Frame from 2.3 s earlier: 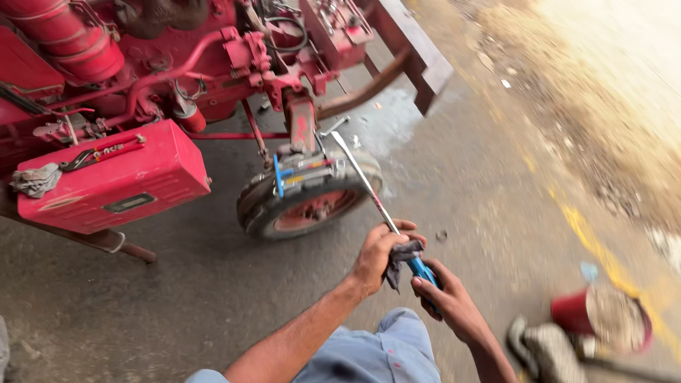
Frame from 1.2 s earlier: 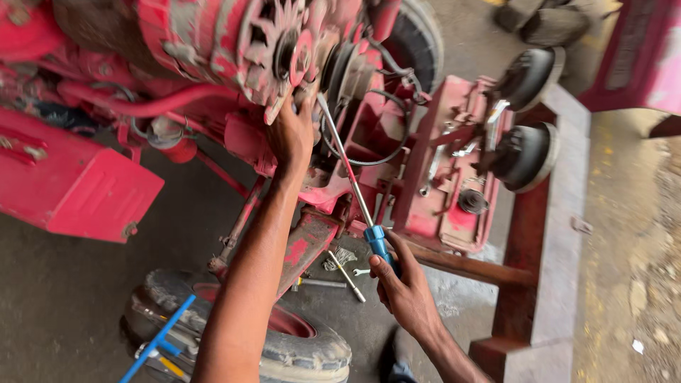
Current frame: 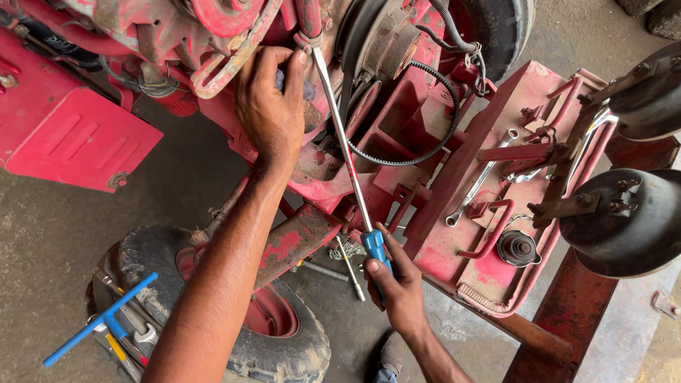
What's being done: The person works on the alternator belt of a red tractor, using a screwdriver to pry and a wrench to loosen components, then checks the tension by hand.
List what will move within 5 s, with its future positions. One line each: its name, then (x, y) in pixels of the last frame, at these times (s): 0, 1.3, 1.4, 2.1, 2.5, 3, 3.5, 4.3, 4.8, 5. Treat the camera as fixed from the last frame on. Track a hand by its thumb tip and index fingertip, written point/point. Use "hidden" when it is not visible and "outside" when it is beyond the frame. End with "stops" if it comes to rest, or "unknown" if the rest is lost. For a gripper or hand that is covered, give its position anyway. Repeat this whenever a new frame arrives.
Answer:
long blue-handled screwdriver: (355, 186) (314, 187) (311, 186) (307, 183) (315, 174) (315, 186) (286, 198) (276, 180) (269, 187) (259, 191)
dark grey rag: (296, 87) (326, 225) (322, 225) (324, 210) (317, 206) (286, 99) (285, 83) (291, 96) (283, 88) (288, 88)
left hand: (303, 54)/(290, 61) (309, 179)/(329, 195) (306, 181)/(326, 197) (303, 172)/(318, 191) (309, 167)/(314, 172) (295, 53)/(292, 39) (286, 39)/(281, 20) (288, 41)/(285, 37) (285, 42)/(278, 37) (289, 41)/(282, 43)
right hand: (372, 263)/(377, 228) (299, 291)/(334, 248) (291, 285)/(327, 242) (369, 302)/(356, 279) (323, 246)/(310, 246) (293, 272)/(298, 269) (262, 285)/(301, 247) (241, 267)/(279, 233) (237, 273)/(276, 236) (223, 272)/(269, 238)

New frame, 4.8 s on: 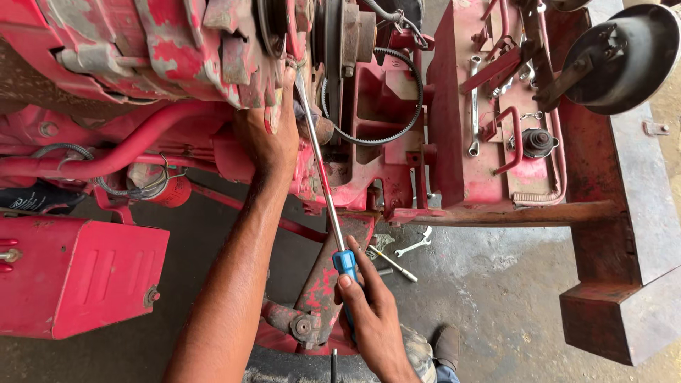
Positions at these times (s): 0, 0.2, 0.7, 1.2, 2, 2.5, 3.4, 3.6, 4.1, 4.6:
long blue-handled screwdriver: (328, 200) (324, 205) (326, 204) (324, 201) (307, 211) (309, 206) (393, 198) (389, 194) (365, 203) (347, 206)
right hand: (347, 280)/(352, 239) (339, 283)/(349, 242) (337, 278)/(349, 240) (332, 269)/(344, 233) (299, 294)/(322, 251) (305, 286)/(322, 245) (431, 235)/(413, 208) (423, 244)/(409, 204) (403, 257)/(373, 225) (367, 264)/(359, 228)

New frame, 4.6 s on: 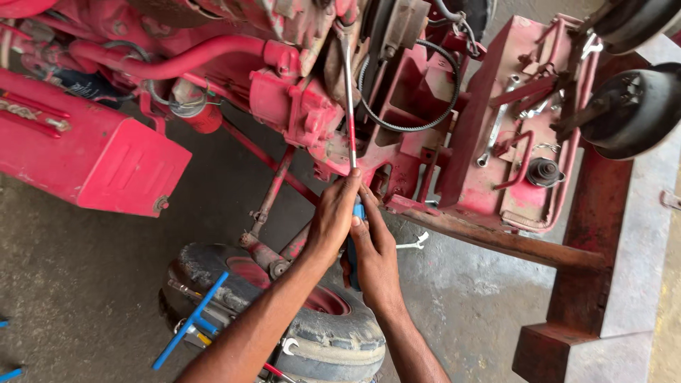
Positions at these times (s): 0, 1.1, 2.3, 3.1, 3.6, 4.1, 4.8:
long blue-handled screwdriver: (353, 165) (361, 156) (374, 151) (375, 140) (367, 142) (308, 149) (308, 101)
dark grey rag: hidden hidden hidden (310, 41) (317, 95) (324, 151) (327, 88)
left hand: (353, 174)/(367, 198) (361, 163)/(380, 195) (329, 31)/(312, 43) (337, 29)/(319, 40) (355, 52)/(353, 56) (303, 123)/(306, 108) (299, 70)/(290, 58)
right hand: (354, 220)/(359, 189) (367, 215)/(371, 182) (382, 205)/(386, 179) (386, 204)/(389, 175) (352, 212)/(363, 191) outside outside

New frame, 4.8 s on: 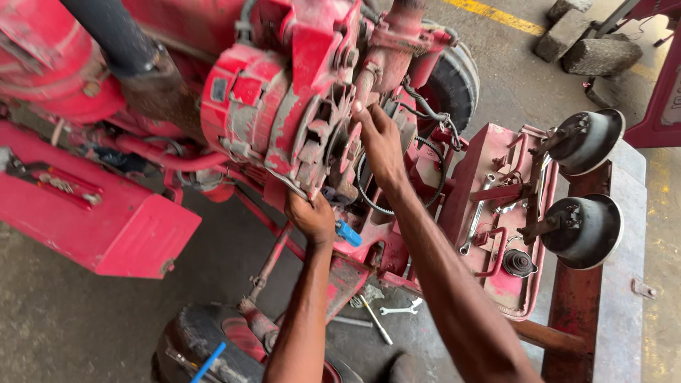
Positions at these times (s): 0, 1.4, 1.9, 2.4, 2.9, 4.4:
long blue-handled screwdriver: (314, 204) (337, 238) (334, 245) (340, 238) (339, 241) (373, 256)
dark grey rag: (331, 196) hidden hidden hidden hidden (332, 181)
left hand: (310, 180)/(303, 168) (311, 166)/(289, 161) (313, 173)/(293, 170) (313, 173)/(294, 171) (309, 172)/(293, 170) (346, 169)/(329, 161)
right hand: (359, 104)/(363, 128) (354, 100)/(344, 108) (355, 107)/(347, 119) (356, 111)/(351, 117) (351, 107)/(345, 114) (384, 311)/(375, 293)

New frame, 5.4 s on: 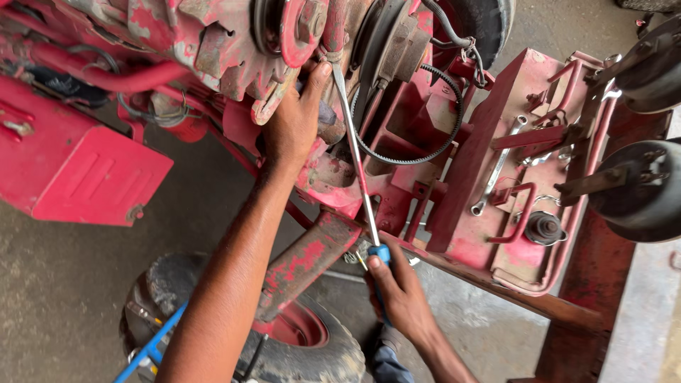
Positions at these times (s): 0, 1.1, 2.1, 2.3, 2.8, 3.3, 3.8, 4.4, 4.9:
long blue-handled screwdriver: (365, 197) (395, 196) (387, 197) (381, 193) (373, 184) (390, 191) (416, 226) (404, 192) (387, 228)
left hand: (328, 66)/(316, 56) (337, 86)/(316, 57) (392, 182)/(404, 201) (388, 181)/(397, 202) (382, 180)/(390, 199) (391, 174)/(404, 198) (403, 168)/(422, 197) (396, 156)/(412, 181) (385, 180)/(399, 203)
right hand: (374, 260)/(367, 241) (416, 250)/(406, 253) (467, 280)/(439, 275) (427, 259)/(416, 249) (408, 248)/(396, 240) (412, 267)/(415, 254) (452, 306)/(449, 265) (434, 274)/(442, 236) (401, 287)/(401, 257)

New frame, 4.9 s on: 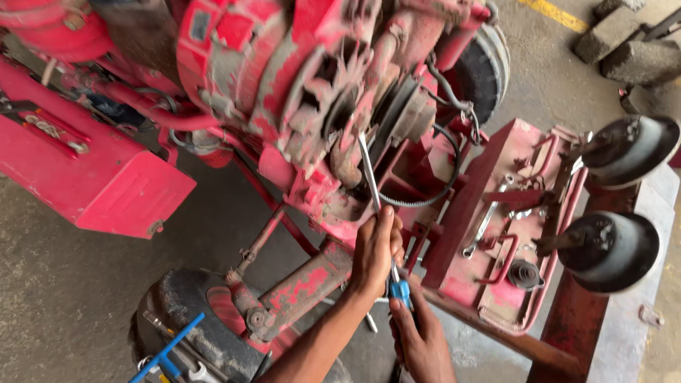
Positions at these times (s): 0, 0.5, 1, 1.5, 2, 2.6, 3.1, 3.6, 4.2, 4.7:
long blue-handled screwdriver: (387, 250) (363, 239) (353, 218) (353, 226) (352, 226) (379, 235) (374, 237) (370, 234) (372, 228) (395, 238)
left hand: (389, 208)/(399, 229) (367, 202)/(380, 219) (358, 207)/(363, 231) (352, 120)/(339, 92) (353, 102)/(346, 88) (353, 100)/(338, 102) (354, 99)/(340, 93) (347, 105)/(343, 82) (350, 106)/(343, 86) (347, 103)/(340, 90)
right hand: (395, 305)/(396, 278) (366, 303)/(371, 271) (353, 276)/(337, 275) (356, 280)/(335, 262) (352, 288)/(334, 267) (385, 288)/(384, 266) (383, 288)/(368, 264) (382, 285)/(364, 261) (381, 283)/(374, 254) (422, 277)/(401, 270)

